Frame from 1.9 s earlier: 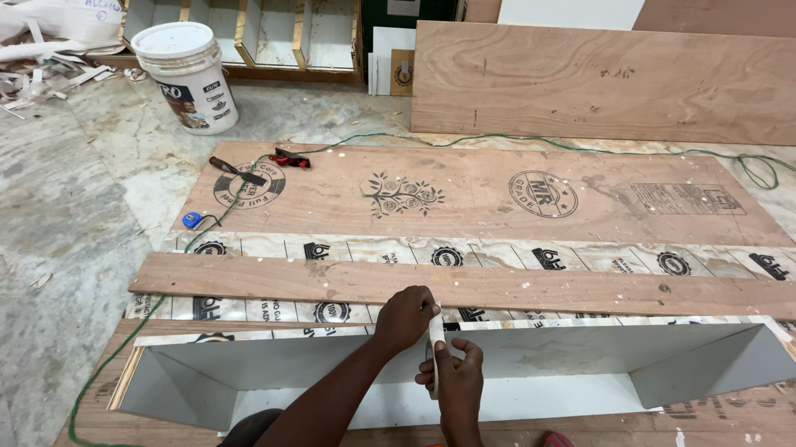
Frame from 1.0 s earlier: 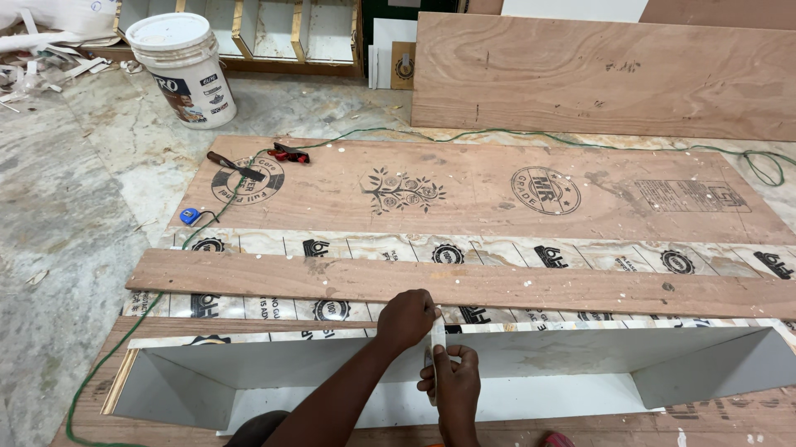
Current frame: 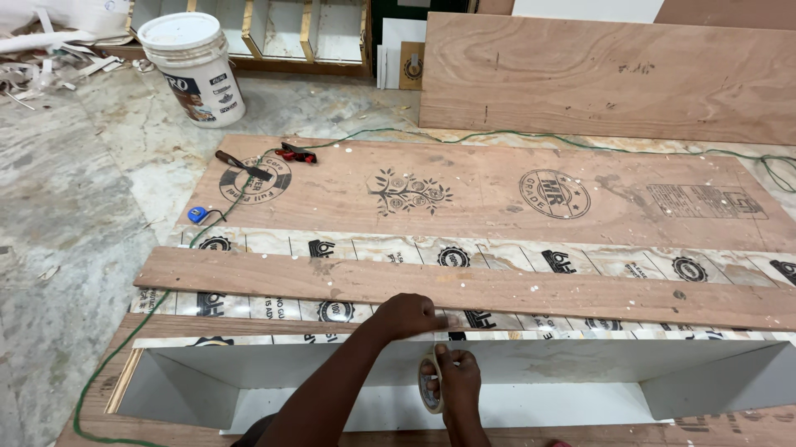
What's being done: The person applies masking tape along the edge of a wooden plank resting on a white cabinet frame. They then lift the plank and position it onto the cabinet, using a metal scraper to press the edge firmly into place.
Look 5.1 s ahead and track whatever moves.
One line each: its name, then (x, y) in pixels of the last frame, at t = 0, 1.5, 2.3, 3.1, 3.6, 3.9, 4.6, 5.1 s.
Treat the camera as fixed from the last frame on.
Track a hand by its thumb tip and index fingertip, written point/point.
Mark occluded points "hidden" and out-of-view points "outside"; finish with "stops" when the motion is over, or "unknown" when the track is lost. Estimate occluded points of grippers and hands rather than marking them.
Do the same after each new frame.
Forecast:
masking tape roll: (432, 381) (425, 387) (422, 371) (417, 358) (416, 360) (407, 372) stops
left hand: (452, 325)/(424, 327) (440, 344)/(452, 326) (427, 339)/(412, 334) (420, 309)/(408, 308) (419, 310)/(408, 308) (421, 312)/(408, 312) (415, 328)/(407, 325) (429, 332)/(403, 330)
right hand: (439, 344)/(442, 358) (452, 361)/(443, 365) (416, 352)/(428, 325) (418, 346)/(428, 346) (417, 346)/(425, 346) (416, 342)/(421, 350) stops

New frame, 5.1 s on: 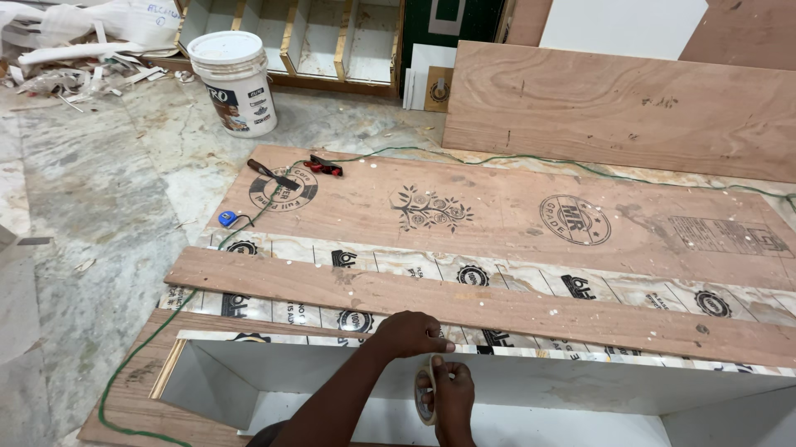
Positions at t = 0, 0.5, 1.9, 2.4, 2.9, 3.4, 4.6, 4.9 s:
masking tape roll: (427, 392) (425, 395) (542, 367) (552, 356) (566, 355) (657, 384) (584, 379) (582, 385)
long white cabinet frame: (470, 400) (470, 400) (497, 394) (546, 408) (531, 413) (546, 424) (540, 413) (543, 410)
left hand: (452, 351)/(426, 348) (441, 361)/(431, 342) (419, 359)/(427, 327) (412, 358)/(413, 336) (420, 370)/(423, 344) (493, 379)/(489, 363) (506, 370)/(492, 357) (492, 362)/(493, 350)
right hand: (437, 355)/(436, 370) (441, 361)/(435, 368) (501, 376)/(509, 356) (519, 370)/(519, 350) (537, 380)/(531, 352) (615, 388)/(618, 358) (559, 373)/(584, 359) (555, 380)/(580, 366)

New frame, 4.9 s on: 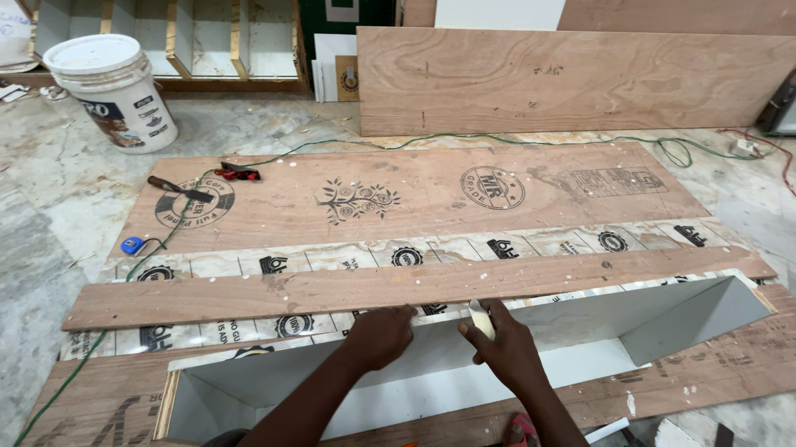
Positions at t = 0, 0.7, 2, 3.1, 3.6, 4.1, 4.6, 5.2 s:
masking tape roll: (481, 324) (459, 351) (445, 325) (428, 297) (432, 295) (442, 339) (417, 347) (403, 361)
left hand: (408, 327)/(407, 317) (422, 331)/(410, 321) (383, 337)/(373, 329) (386, 339)/(374, 333) (388, 339)/(377, 330) (417, 302)/(412, 317) (416, 309)/(405, 309) (412, 310)/(400, 309)
right hand: (459, 326)/(479, 309) (444, 333)/(452, 322) (417, 344)/(423, 316) (408, 327)/(401, 296) (410, 327)/(403, 293) (439, 329)/(435, 307) (417, 333)/(425, 323) (406, 333)/(407, 340)

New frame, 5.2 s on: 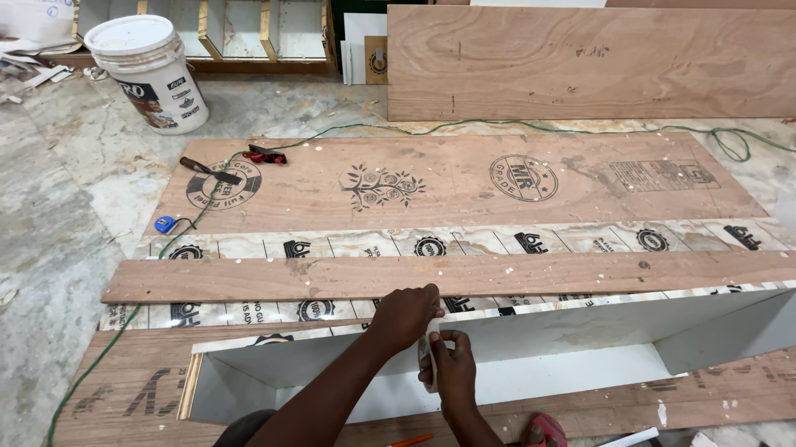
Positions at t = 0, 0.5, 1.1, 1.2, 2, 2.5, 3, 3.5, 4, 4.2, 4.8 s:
left hand: (442, 309)/(429, 307) (436, 314)/(427, 308) (435, 304)/(425, 304) (435, 304)/(424, 303) (439, 305)/(427, 289) (430, 324)/(426, 323) (427, 326)/(428, 324) (436, 297)/(423, 293) (438, 302)/(427, 297) (436, 298)/(424, 294) (428, 293)/(415, 291)

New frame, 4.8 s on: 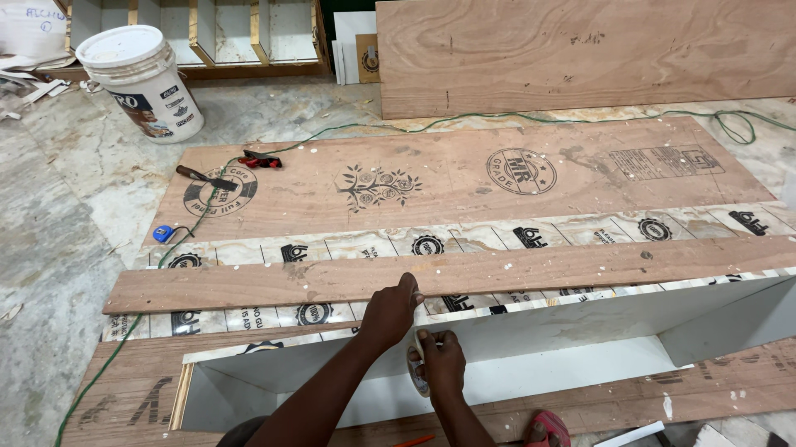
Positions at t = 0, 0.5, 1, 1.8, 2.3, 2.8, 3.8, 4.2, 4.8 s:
masking tape roll: (419, 366) (418, 365) (416, 365) (415, 366) (417, 366) (419, 363) (399, 378) (416, 406) (429, 410)
left hand: (422, 294)/(410, 292) (418, 301)/(411, 301) (410, 317)/(412, 319) (423, 324)/(413, 317) (426, 324)/(417, 319) (430, 309)/(419, 312) (426, 333)/(420, 310) (445, 318)/(425, 315) (426, 325)/(421, 318)
right hand: (421, 329)/(424, 342) (421, 330)/(425, 341) (420, 328)/(423, 341) (421, 322)/(422, 342) (422, 327)/(421, 341) (425, 325)/(423, 337) (426, 348)/(415, 354) (430, 372)/(421, 379) (437, 375)/(429, 379)

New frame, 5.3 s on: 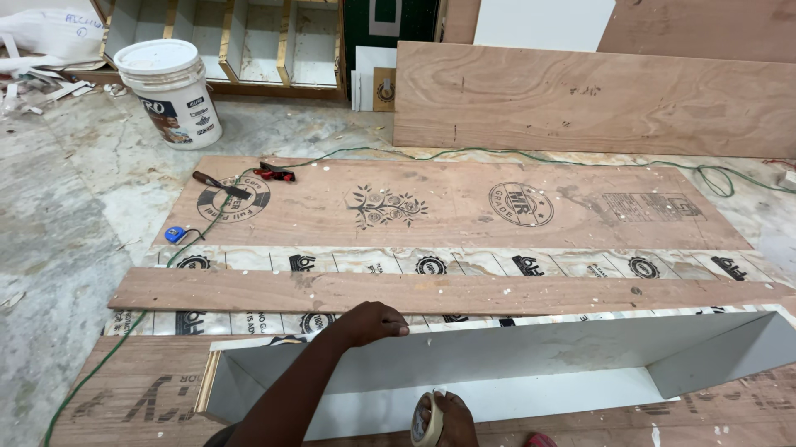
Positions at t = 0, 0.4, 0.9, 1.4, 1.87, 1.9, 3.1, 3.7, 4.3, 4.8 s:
masking tape roll: (427, 421) (427, 413) (419, 397) (401, 420) (393, 431) (393, 430) (405, 429) (404, 428) (406, 425) (406, 419)
left hand: (405, 333)/(403, 331) (352, 336)/(349, 333) (376, 318)/(350, 334) (405, 343)/(398, 335) (428, 344)/(412, 328) (431, 340)/(415, 326) (424, 344)/(401, 326) (400, 343)/(407, 326) (406, 341)/(388, 332) (372, 338)/(396, 323)
right hand: (439, 389)/(431, 393) (440, 372)/(428, 390) (423, 356)/(421, 371) (400, 394)/(398, 398) (389, 405)/(388, 408) (388, 407)/(386, 410) (401, 402)/(400, 407) (402, 401)/(399, 405) (403, 400)/(401, 405) (405, 397)/(403, 397)

